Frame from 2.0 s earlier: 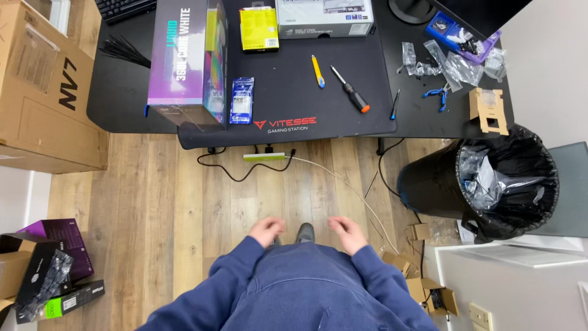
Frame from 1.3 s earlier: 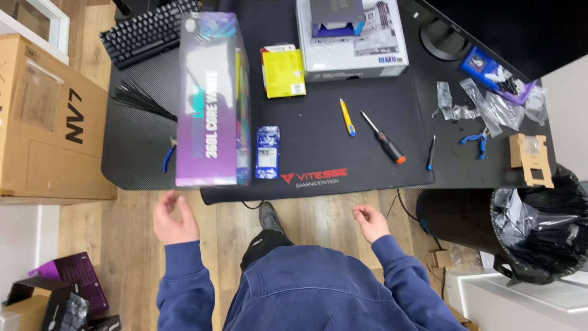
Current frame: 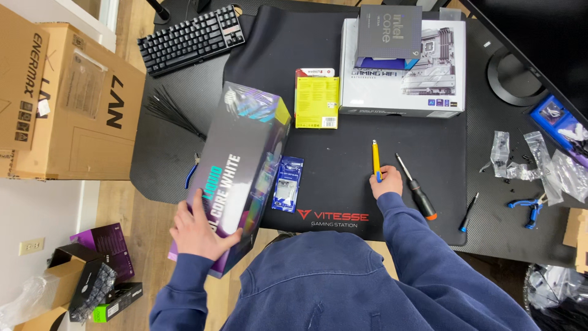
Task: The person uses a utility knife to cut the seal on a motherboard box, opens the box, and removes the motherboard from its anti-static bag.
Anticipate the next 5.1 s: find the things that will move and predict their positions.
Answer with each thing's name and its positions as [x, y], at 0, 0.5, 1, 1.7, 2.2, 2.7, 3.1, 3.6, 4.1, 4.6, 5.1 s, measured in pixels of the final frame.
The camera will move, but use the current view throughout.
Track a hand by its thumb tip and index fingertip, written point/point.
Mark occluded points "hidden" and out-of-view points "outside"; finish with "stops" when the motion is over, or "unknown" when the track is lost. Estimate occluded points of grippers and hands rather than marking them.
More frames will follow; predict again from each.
purple liquid cooler box: [233, 175] [217, 162] [221, 146] [221, 145] [221, 143] [224, 130] stops
yellow utility knife: [376, 160] [376, 160] [372, 165] [367, 174] stops
gray Intel Core CPU box: [389, 35] [389, 35] [389, 35] [389, 35] [389, 35] [389, 35] [388, 37] [377, 33] [296, 12] [282, 31] [287, 28]
left hand: [240, 233]/[194, 190] [181, 211]/[158, 173] [178, 184]/[176, 161] [189, 172]/[191, 168] [187, 172]/[182, 171] [205, 203]/[216, 204] [261, 227]/[267, 230] [283, 218]/[287, 223] [266, 233]/[271, 235] [260, 246]/[264, 246] [277, 211]/[280, 210]
right hand: [373, 177]/[381, 172] [374, 177]/[382, 171] [371, 182]/[380, 176] [365, 190]/[375, 185] [363, 192]/[376, 187] [415, 96]/[427, 93] [397, 42]/[425, 51] [388, 37]/[411, 30] [303, 21]/outside [295, 47]/[282, 5] [360, 102]/[371, 77]

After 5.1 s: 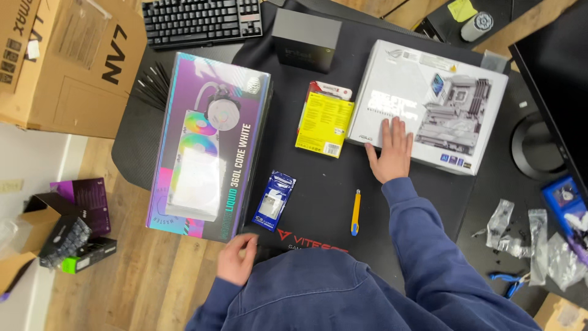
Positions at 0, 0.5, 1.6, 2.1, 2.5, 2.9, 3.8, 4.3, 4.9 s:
white ROG Strix motherboard box: [428, 107] [420, 123] [435, 126] [449, 90] [451, 89] [448, 86] [441, 91] [424, 143] [426, 141]
black zip tie: hidden hidden hidden [438, 150] [438, 150] [426, 152] hidden hidden hidden
small black plastic piece: hidden hidden hidden [500, 174] [451, 165] hidden hidden hidden [506, 204]
left hand: [253, 239]/[257, 237] [302, 177]/[293, 167] [382, 147]/[359, 128] [412, 58]/[386, 64] [413, 53]/[387, 67] [409, 45]/[380, 67] [402, 62]/[375, 77] [368, 170]/[354, 145] [348, 182]/[344, 170]
right hand: [368, 142]/[387, 118] [377, 176]/[386, 147] [514, 169]/[521, 162] [573, 137]/[546, 137] [449, 167]/[456, 164] [435, 164]/[433, 158] [516, 205]/[543, 210] [474, 200]/[476, 199] [439, 222]/[463, 218]

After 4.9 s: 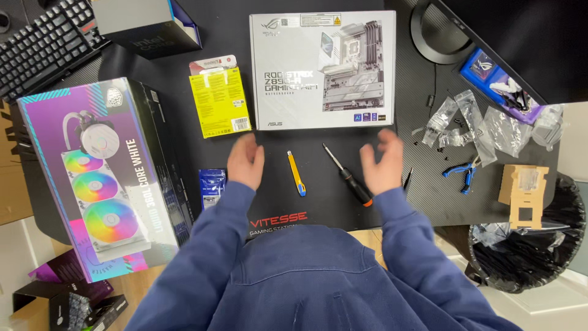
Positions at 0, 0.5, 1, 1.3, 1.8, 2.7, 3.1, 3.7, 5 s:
yellow utility knife: [296, 174] [290, 171] [195, 230] [179, 256] [181, 254] [242, 134] [257, 139] [228, 211] [245, 266]
white ROG Strix motherboard box: [322, 70] [322, 70] [322, 70] [322, 70] [322, 70] [318, 74] [318, 75] [324, 176] [308, 183]
black and orange screwdriver: [348, 177] [329, 181] [239, 194] [211, 185] [202, 167] stops
small blue packet: [212, 188] [212, 188] [212, 188] [195, 209] [198, 204] stops
left hand: [263, 150]/[254, 140] [293, 177]/[283, 176] [198, 241]/[201, 237] [181, 265]/[184, 259] [181, 263]/[186, 258] [252, 131]/[247, 131] [267, 138]/[258, 131] [244, 198]/[235, 211] [252, 273]/[257, 259]
right hand: [363, 148]/[383, 133] [329, 194]/[339, 184] [233, 207]/[246, 195] [204, 196]/[217, 185] [245, 202]/[253, 190] [381, 137]/[397, 130] [376, 122]/[389, 115] [405, 198]/[418, 188] [357, 227]/[362, 183]

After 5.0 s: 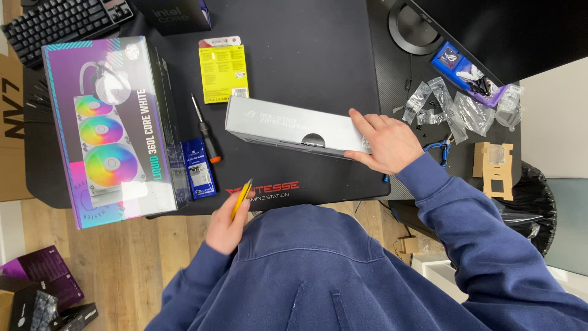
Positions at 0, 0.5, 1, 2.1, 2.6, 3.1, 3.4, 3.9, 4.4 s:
yellow utility knife: [242, 200] [298, 183] [325, 172] [259, 175] [309, 169] [274, 163] [272, 177] [196, 150] [227, 103]
white ROG Strix motherboard box: [303, 131] [300, 126] [291, 127] [291, 127] [289, 127] [289, 127] [289, 127] [308, 126] [308, 133]
left hand: [248, 205]/[253, 196] [289, 203]/[301, 198] [321, 189]/[332, 188] [268, 189]/[282, 187] [299, 182]/[311, 188] [268, 176]/[283, 179] [271, 190]/[284, 188] [226, 139]/[212, 148] [257, 103]/[241, 106]
right hand: [347, 153]/[351, 113] [344, 154]/[352, 112] [346, 155]/[355, 119] [346, 156]/[359, 120] [343, 155]/[354, 120] [344, 154]/[353, 119] [348, 149]/[354, 117] [363, 112]/[374, 131] [354, 154]/[361, 159]

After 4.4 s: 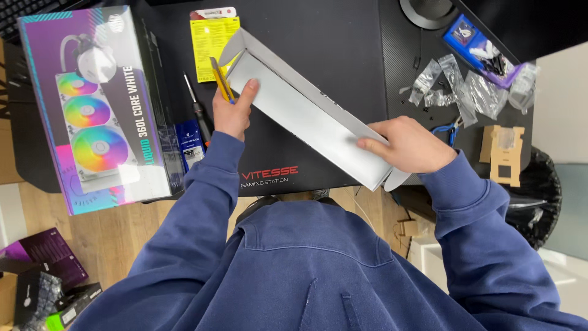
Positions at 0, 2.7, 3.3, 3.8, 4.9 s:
yellow utility knife: [221, 81] [334, 198] [258, 217] [258, 206] [290, 189]
white ROG Strix motherboard box: [311, 115] [296, 113] stops
left hand: [255, 81]/[238, 85] [330, 203]/[326, 180] [265, 221]/[264, 211] [258, 212]/[259, 202] [295, 194]/[297, 185]

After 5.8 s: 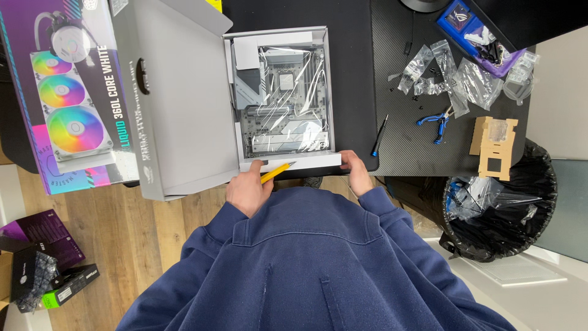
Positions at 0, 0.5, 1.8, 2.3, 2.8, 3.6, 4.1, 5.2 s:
yellow utility knife: [275, 173] [278, 171] [274, 170] [275, 171] [271, 168] [271, 168] [270, 171] [248, 233]
white accessory in plastic wrap: hidden hidden hidden hidden hidden [414, 128] [368, 93] outside
left hand: [271, 182]/[261, 163] [275, 180]/[267, 163] [270, 177]/[265, 165] [271, 178]/[266, 166] [268, 175]/[264, 168] [268, 174]/[263, 163] [268, 178]/[259, 155] [251, 236]/[248, 230]
right hand: [347, 155]/[335, 154] [332, 161]/[328, 152] [325, 156]/[323, 157] [327, 161]/[326, 155] [333, 159]/[329, 154] [438, 137]/[435, 133] [385, 101]/[380, 104] [338, 33]/[335, 27]

